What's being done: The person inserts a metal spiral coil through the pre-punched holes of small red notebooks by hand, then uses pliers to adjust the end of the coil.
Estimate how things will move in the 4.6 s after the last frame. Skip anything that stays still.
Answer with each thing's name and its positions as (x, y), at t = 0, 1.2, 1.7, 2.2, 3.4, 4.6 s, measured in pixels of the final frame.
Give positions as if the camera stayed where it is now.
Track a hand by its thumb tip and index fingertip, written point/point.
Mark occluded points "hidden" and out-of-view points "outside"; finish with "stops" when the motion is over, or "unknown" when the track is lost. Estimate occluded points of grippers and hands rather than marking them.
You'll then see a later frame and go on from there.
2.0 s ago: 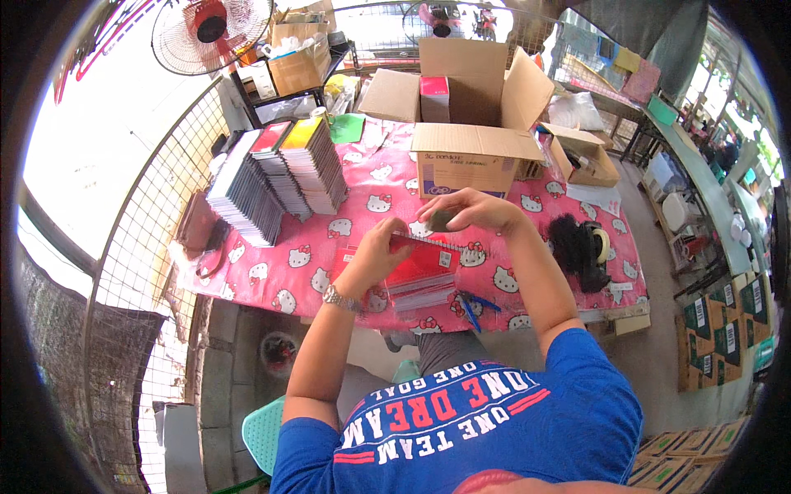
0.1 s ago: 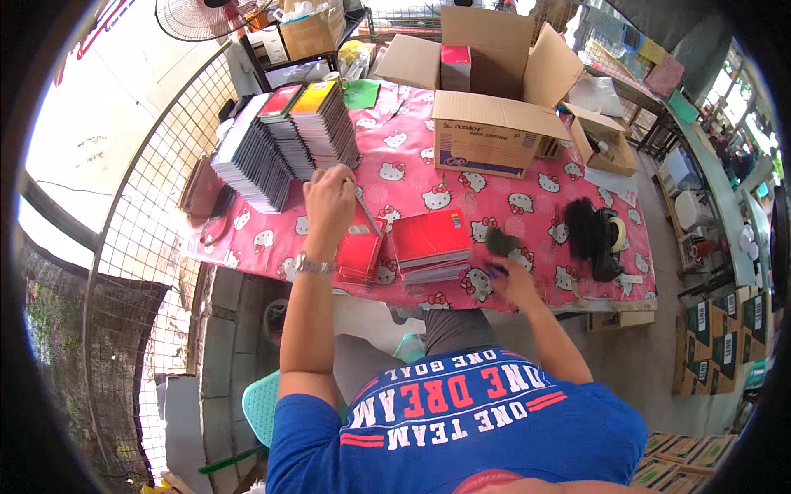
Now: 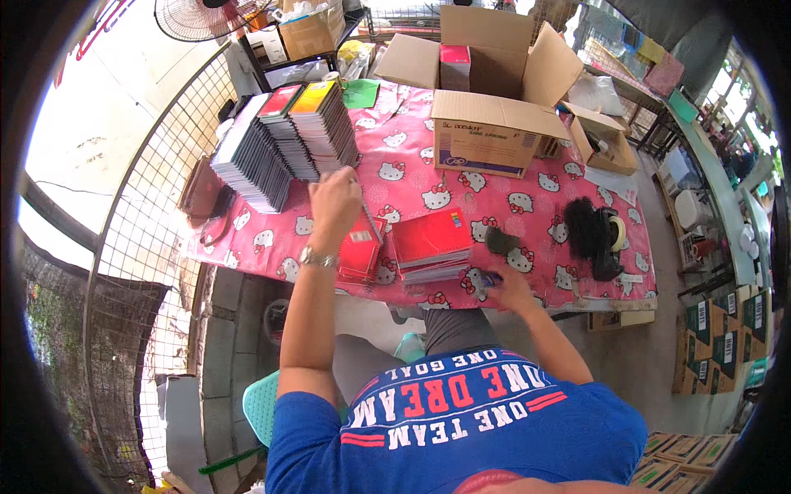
dark green pad: (499, 241) (499, 241) (499, 241) (499, 241) (485, 210) (458, 193)
small red notebook: (366, 226) hidden (352, 245) stops
metal spiral coil: hidden hidden (475, 218) (464, 223) (457, 225) (435, 218)
left hand: (356, 183)/(357, 185) (386, 217)/(377, 199) (432, 247)/(442, 233) (441, 232)/(440, 217) (447, 239)/(437, 216) (421, 224)/(414, 205)
right hand: (485, 291)/(488, 268) (547, 221)/(546, 212) (486, 230)/(475, 213) (478, 234)/(472, 221) (493, 224)/(456, 203) (472, 205)/(433, 191)

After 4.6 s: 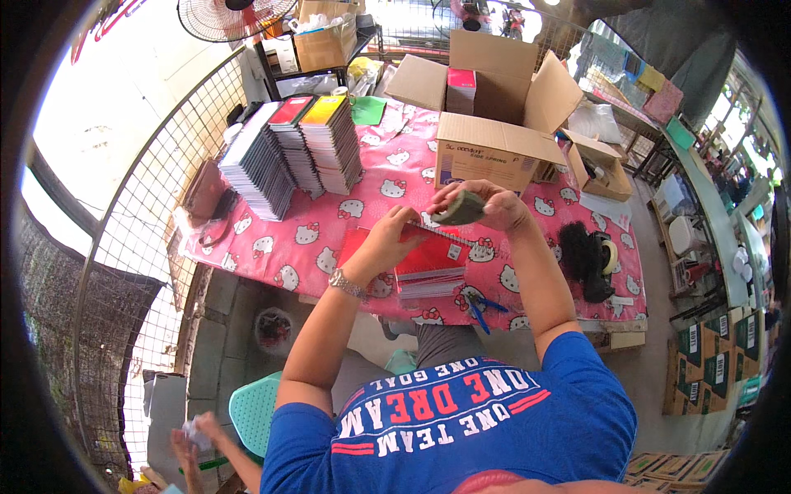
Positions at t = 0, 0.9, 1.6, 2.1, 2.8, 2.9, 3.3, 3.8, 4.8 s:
blue-handled pliers: (480, 308) (488, 299) (432, 261) (483, 305) stops
dark green pad: (461, 209) (494, 257) stops
small red notebook: (431, 249) (436, 229) (423, 212) (362, 258) (351, 246) (356, 246) stops
metal spiral coil: (438, 232) (438, 214) (426, 204) hidden hidden hidden hidden hidden hidden
metal spiral coil: hidden hidden hidden hidden hidden hidden hidden (487, 233) (470, 230)
left hand: (423, 238)/(417, 219) (415, 230)/(417, 222) (390, 226)/(393, 211) (366, 233)/(365, 235) (327, 256)/(322, 246) (334, 259)/(328, 248) (340, 268)/(333, 258) (444, 277)/(450, 266) (453, 247)/(459, 228)
right hand: (474, 221)/(437, 207) (477, 308)/(489, 286) (435, 264)/(424, 254) (481, 299)/(488, 283) (549, 256)/(557, 248) (554, 256)/(560, 249) (565, 237)/(567, 231) (499, 239)/(495, 228) (477, 245)/(471, 220)

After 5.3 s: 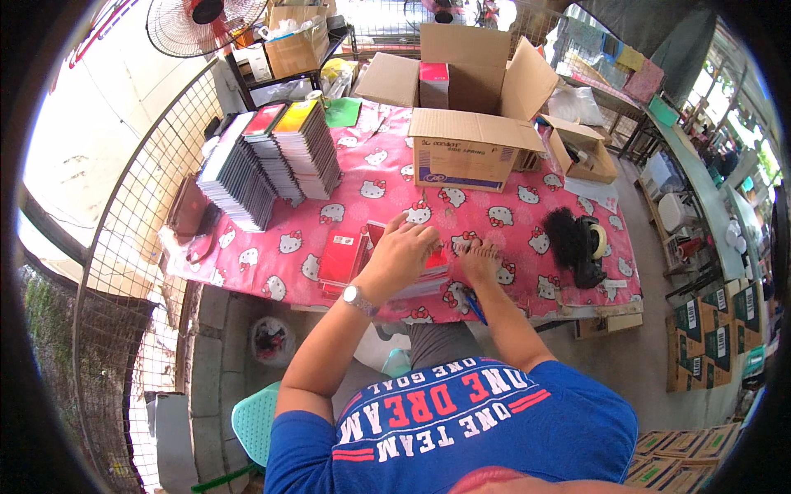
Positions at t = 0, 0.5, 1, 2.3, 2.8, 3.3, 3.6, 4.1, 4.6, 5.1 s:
blue-handled pliers: (472, 301) (472, 301) (472, 301) (470, 301) (399, 267) (475, 248) (470, 301) stops
dark green pad: (476, 249) (468, 230) (455, 222) (469, 255) stops
small red notebook: (413, 247) (419, 249) (419, 248) (413, 231) (417, 227) (344, 206) (346, 262) (344, 254) (336, 258) (336, 258)
metal spiral coil: (442, 240) (442, 243) (430, 233) (413, 217) (416, 214) (347, 203) hidden hidden hidden hidden
left hand: (435, 248)/(435, 236) (436, 255)/(427, 236) (412, 244)/(407, 226) (398, 237)/(395, 235) (396, 239)/(395, 229) (329, 208)/(331, 197) (352, 231)/(353, 232) (344, 265)/(334, 245) (432, 270)/(433, 254) (420, 249)/(421, 235)
right hand: (466, 247)/(479, 237) (485, 227)/(453, 213) (476, 234)/(446, 222) (471, 311)/(482, 285) (417, 275)/(418, 238) (469, 261)/(475, 235) (476, 296)/(482, 272) (547, 245)/(551, 242) (535, 223)/(534, 218) (462, 240)/(452, 225)

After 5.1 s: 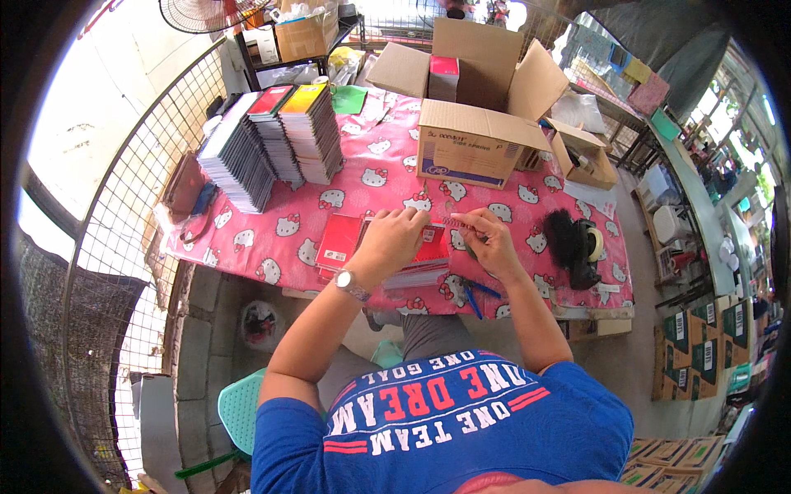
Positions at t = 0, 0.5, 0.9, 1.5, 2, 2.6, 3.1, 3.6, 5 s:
dark green pad: (475, 245) (475, 245) (475, 245) (475, 245) (466, 213) (452, 211) (435, 208) (477, 230) (474, 247)
metal spiral coil: (452, 222) (447, 227) (446, 227) (439, 234) (430, 234) (421, 228) (419, 223) (424, 213) (392, 220)
left hand: (422, 238)/(424, 225) (430, 236)/(424, 226) (429, 236)/(424, 226) (433, 242)/(433, 226) (425, 246)/(412, 224) (404, 236)/(401, 216) (401, 228)/(396, 213) (405, 223)/(398, 212) (385, 231)/(384, 227)
right hand: (464, 232)/(455, 217) (467, 230)/(452, 220) (466, 232)/(453, 224) (460, 219)/(458, 211) (472, 219)/(446, 201) (470, 223)/(439, 209) (453, 212)/(425, 202) (470, 230)/(473, 223) (396, 221)/(397, 212)

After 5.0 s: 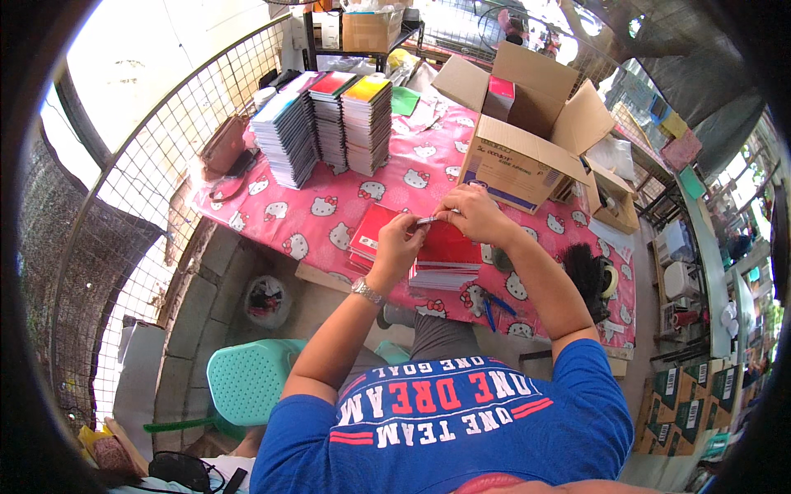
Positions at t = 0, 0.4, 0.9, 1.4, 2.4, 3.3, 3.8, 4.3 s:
blue-handled pliers: (493, 306) (493, 306) (493, 306) (493, 306) (442, 250) (494, 305) stops
small red notebook: (444, 237) (443, 233) (442, 234) (442, 237) (452, 228) (377, 229) stops
left hand: (425, 228)/(425, 224) (425, 227)/(424, 224) (426, 226)/(424, 223) (423, 227)/(419, 212) (422, 232)/(422, 223) (357, 231)/(351, 226) (439, 245)/(438, 233) (458, 253)/(458, 248)
right hand: (439, 220)/(441, 212) (442, 221)/(443, 209) (445, 219)/(441, 210) (448, 230)/(439, 216) (439, 261)/(447, 229) (494, 300)/(504, 289) (559, 282)/(565, 280) (561, 276)/(564, 275)

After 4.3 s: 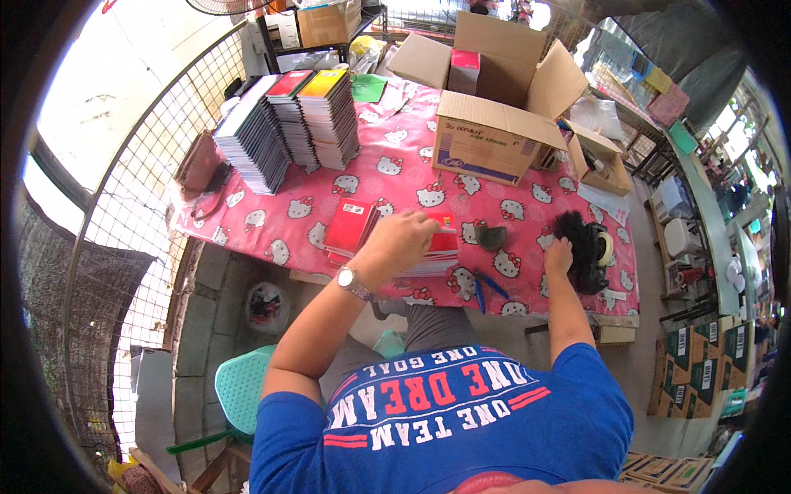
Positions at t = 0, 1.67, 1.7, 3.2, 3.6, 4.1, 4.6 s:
dark green pad: (491, 237) (491, 237) (491, 237) (477, 210) (475, 209) (456, 204) (443, 190)
metal spiral coil: hidden (458, 225) (458, 225) (440, 226) (441, 225) (439, 213) (430, 210)
left hand: (431, 240)/(431, 235) (452, 232)/(436, 223) (452, 232)/(436, 224) (429, 234)/(420, 215) (436, 235)/(428, 213) (425, 220)/(422, 200) (412, 213)/(409, 199)
right hand: (553, 246)/(556, 244) (476, 231)/(461, 222) (475, 230)/(462, 222) (487, 199)/(461, 195) (474, 221)/(452, 209) (468, 209)/(441, 201) (455, 201)/(430, 194)

